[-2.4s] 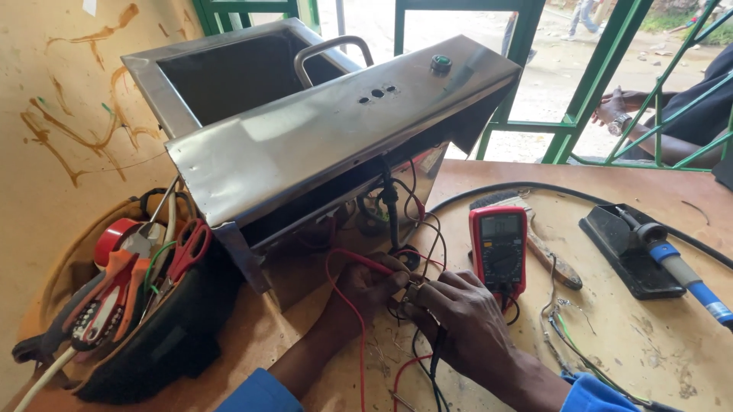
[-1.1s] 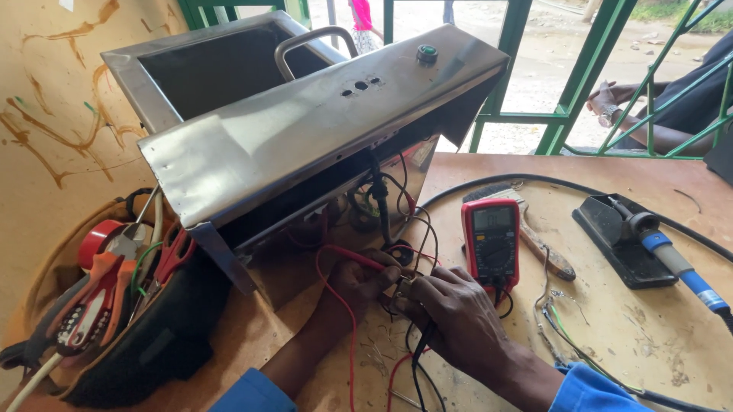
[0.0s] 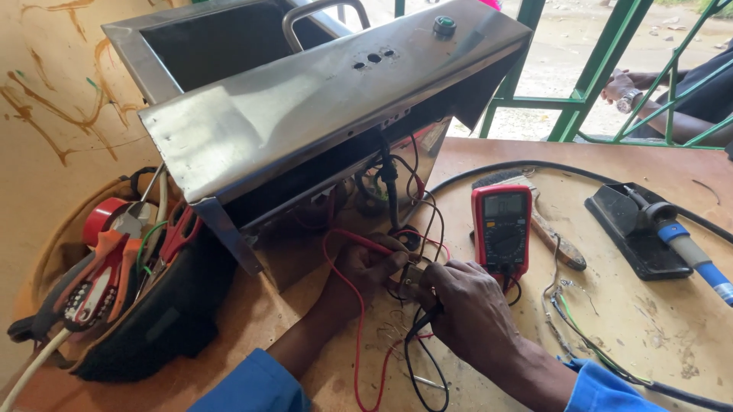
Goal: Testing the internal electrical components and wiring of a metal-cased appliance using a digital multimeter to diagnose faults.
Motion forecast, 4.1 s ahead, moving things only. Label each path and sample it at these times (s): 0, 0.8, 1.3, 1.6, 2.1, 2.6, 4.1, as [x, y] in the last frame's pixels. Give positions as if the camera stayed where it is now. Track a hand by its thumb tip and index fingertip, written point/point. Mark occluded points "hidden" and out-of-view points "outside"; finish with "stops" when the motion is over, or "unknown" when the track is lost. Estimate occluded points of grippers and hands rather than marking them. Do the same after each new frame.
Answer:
black multimeter probe: [429, 316] [443, 326] [509, 287] [512, 279] [516, 250] [524, 251] [483, 278]
right hand: [413, 290]/[431, 289] [424, 291]/[419, 293] [489, 250]/[480, 232] [495, 239]/[492, 231] [490, 221]/[503, 180] [508, 217]/[521, 182] [444, 274]/[445, 282]

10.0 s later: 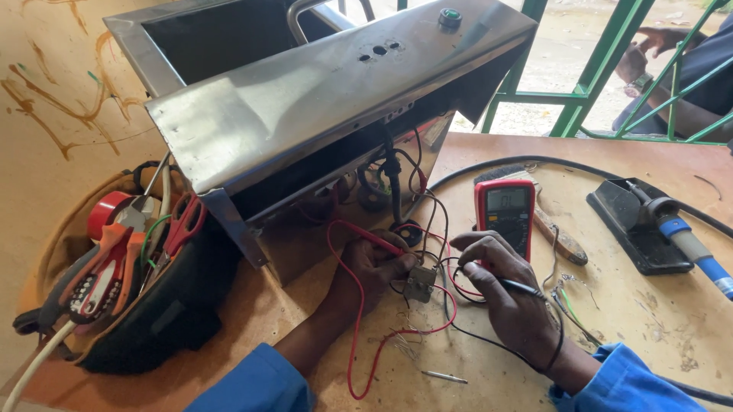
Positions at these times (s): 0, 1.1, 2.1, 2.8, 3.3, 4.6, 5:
black multimeter probe: [514, 285] [462, 316] [461, 312] [494, 303] [498, 279] stops
right hand: [469, 263]/[457, 270] [421, 293]/[415, 287] [420, 291]/[414, 286] [451, 272]/[432, 269] [449, 277]/[452, 273] stops

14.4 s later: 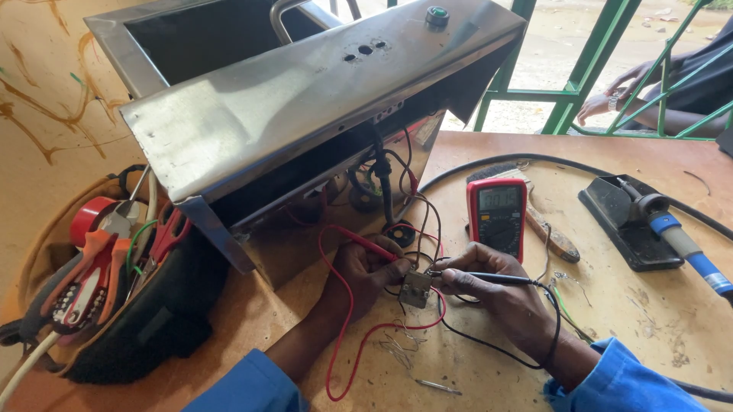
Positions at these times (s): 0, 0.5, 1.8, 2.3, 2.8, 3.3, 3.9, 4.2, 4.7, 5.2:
black multimeter probe: [489, 277] [489, 278] [489, 277] [489, 276] [490, 276] [489, 276] [489, 276] [488, 276] [448, 325] [431, 332]
right hand: [444, 273]/[444, 274] [445, 274]/[445, 274] [445, 275]/[445, 274] [444, 274]/[443, 273] [445, 274]/[444, 273] [445, 275]/[444, 273] [443, 275]/[444, 274] [442, 274]/[443, 275] [422, 289]/[419, 286] [411, 291]/[416, 291]

